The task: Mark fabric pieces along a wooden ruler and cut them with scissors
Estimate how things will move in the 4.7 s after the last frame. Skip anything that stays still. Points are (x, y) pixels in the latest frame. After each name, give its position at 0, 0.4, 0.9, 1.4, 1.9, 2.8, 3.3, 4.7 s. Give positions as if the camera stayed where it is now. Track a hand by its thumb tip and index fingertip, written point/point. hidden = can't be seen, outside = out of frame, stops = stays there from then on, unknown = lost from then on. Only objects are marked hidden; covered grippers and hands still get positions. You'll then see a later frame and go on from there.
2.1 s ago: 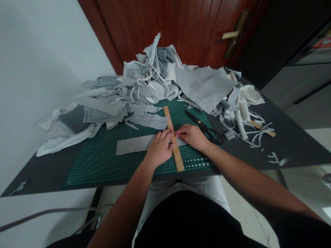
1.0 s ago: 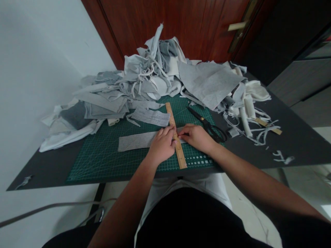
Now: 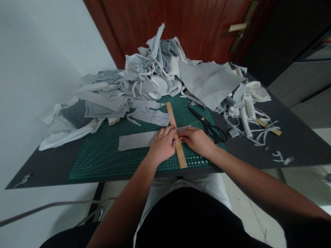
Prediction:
small pink chalk: (180, 138) (178, 131) (177, 127) (177, 129) (179, 138) (181, 141) (178, 130) (178, 133)
right hand: (181, 138)/(178, 139) (179, 130)/(177, 132) (178, 126)/(176, 127) (178, 128)/(176, 129) (181, 138)/(179, 140) (182, 140)/(179, 142) (180, 129)/(177, 131) (180, 133)/(177, 135)

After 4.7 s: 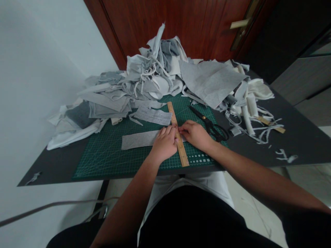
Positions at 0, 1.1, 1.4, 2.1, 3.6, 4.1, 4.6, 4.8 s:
wooden ruler: (178, 134) (178, 134) (178, 134) (178, 133) (167, 134) stops
small pink chalk: (180, 132) (183, 142) (181, 135) (181, 124) (181, 116) stops
black scissors: (208, 122) (208, 122) (208, 122) (208, 122) (211, 124) (206, 170) (205, 178) (203, 175)
left hand: (176, 139)/(177, 130) (176, 139)/(178, 131) (176, 139)/(177, 130) (176, 139)/(178, 130) (167, 134)/(169, 128) (169, 136)/(169, 134) (170, 138)/(170, 137) (173, 140)/(172, 139)
right hand: (182, 131)/(179, 133) (184, 141)/(182, 142) (183, 135)/(180, 135) (182, 122)/(181, 122) (216, 135)/(220, 135) (219, 179)/(211, 189) (216, 186)/(207, 202) (212, 184)/(204, 197)

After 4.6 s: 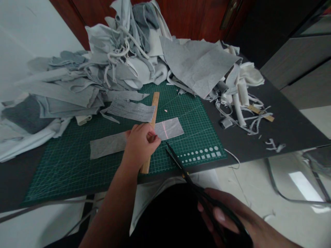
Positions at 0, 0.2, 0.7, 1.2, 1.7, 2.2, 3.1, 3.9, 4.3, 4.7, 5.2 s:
black scissors: (195, 189) (192, 183) (188, 181) (185, 178) (185, 178) (182, 176) (179, 175) (179, 170) (177, 168) (178, 167) (176, 160)
left hand: (154, 138)/(153, 137) (157, 140)/(156, 139) (162, 139)/(162, 141) (161, 141)/(162, 143) stops
right hand: (208, 207)/(198, 216) (203, 202)/(194, 209) (190, 193)/(188, 205) (185, 190)/(186, 203) (184, 191)/(186, 204) (181, 190)/(185, 201) (173, 190)/(181, 195) (171, 188)/(184, 191) (172, 182)/(184, 187) (171, 182)/(183, 183) (170, 176)/(183, 180)

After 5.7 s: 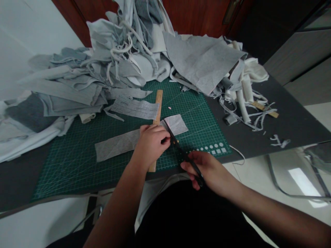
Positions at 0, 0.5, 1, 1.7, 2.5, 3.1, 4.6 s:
wooden ruler: (156, 129) (156, 129) (155, 129) (153, 127) (151, 126) (128, 128) (133, 116)
black scissors: (182, 152) (181, 150) (178, 144) (176, 141) (203, 144) (203, 138) (203, 138)
long gray fabric strip: (133, 140) (132, 141) (132, 141) (131, 141) (131, 146) (137, 149) outside
left hand: (168, 139)/(169, 141) (168, 139)/(169, 142) (168, 138)/(169, 141) (167, 140)/(168, 141) (152, 130)/(149, 119) (129, 131)/(130, 124) (133, 117)/(134, 110)
right hand: (174, 166)/(187, 168) (172, 162)/(186, 163) (169, 155)/(185, 160) (172, 151)/(181, 153) (223, 160)/(216, 155) (172, 149)/(164, 139) (231, 15)/outside

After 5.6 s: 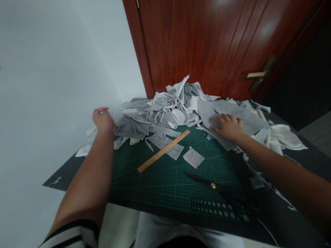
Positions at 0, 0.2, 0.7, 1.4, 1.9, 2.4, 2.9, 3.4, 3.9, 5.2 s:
large light gray fabric piece with curled edges: (116, 116) (116, 105) (180, 128) (216, 171) (220, 181) (238, 176) (204, 183) (181, 201) (185, 185) (184, 185)
left hand: (105, 109)/(109, 103) (114, 97)/(113, 92) (182, 122)/(179, 107) (183, 145)/(184, 139) (193, 141)/(194, 127) (180, 150)/(178, 144) (159, 139)/(149, 126) (182, 179)/(185, 165) (176, 169)/(176, 155) (179, 150)/(177, 140)
right hand: (212, 125)/(215, 118) (193, 127)/(195, 115) (184, 134)/(178, 132) (248, 130)/(239, 138) (221, 155)/(220, 144) (273, 149)/(266, 148) (260, 151)/(279, 140) (185, 191)/(184, 172) (201, 178)/(198, 161) (185, 149)/(189, 139)

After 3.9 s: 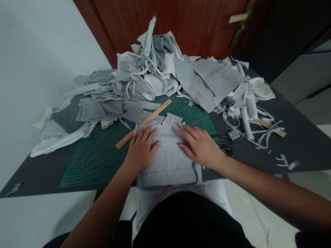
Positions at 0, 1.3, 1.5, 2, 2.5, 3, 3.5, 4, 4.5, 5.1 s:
wooden ruler: (144, 123) (144, 123) (144, 123) (139, 114) (122, 116) (140, 111) (144, 126) (145, 128) (156, 141) (168, 144)
left hand: (158, 143)/(156, 130) (158, 124)/(155, 114) (159, 120)/(156, 110) (136, 118)/(132, 117) (112, 125)/(110, 126) (147, 122)/(142, 124) (151, 131)/(147, 135) (151, 133)/(146, 137) (160, 140)/(155, 147) (153, 148)/(152, 138)
right hand: (182, 145)/(179, 130) (165, 122)/(168, 110) (166, 114)/(171, 104) (152, 149)/(149, 132) (152, 141)/(150, 126) (163, 106)/(158, 102) (159, 104)/(155, 104) (167, 101)/(164, 102) (170, 109)/(167, 109) (195, 143)/(189, 143)

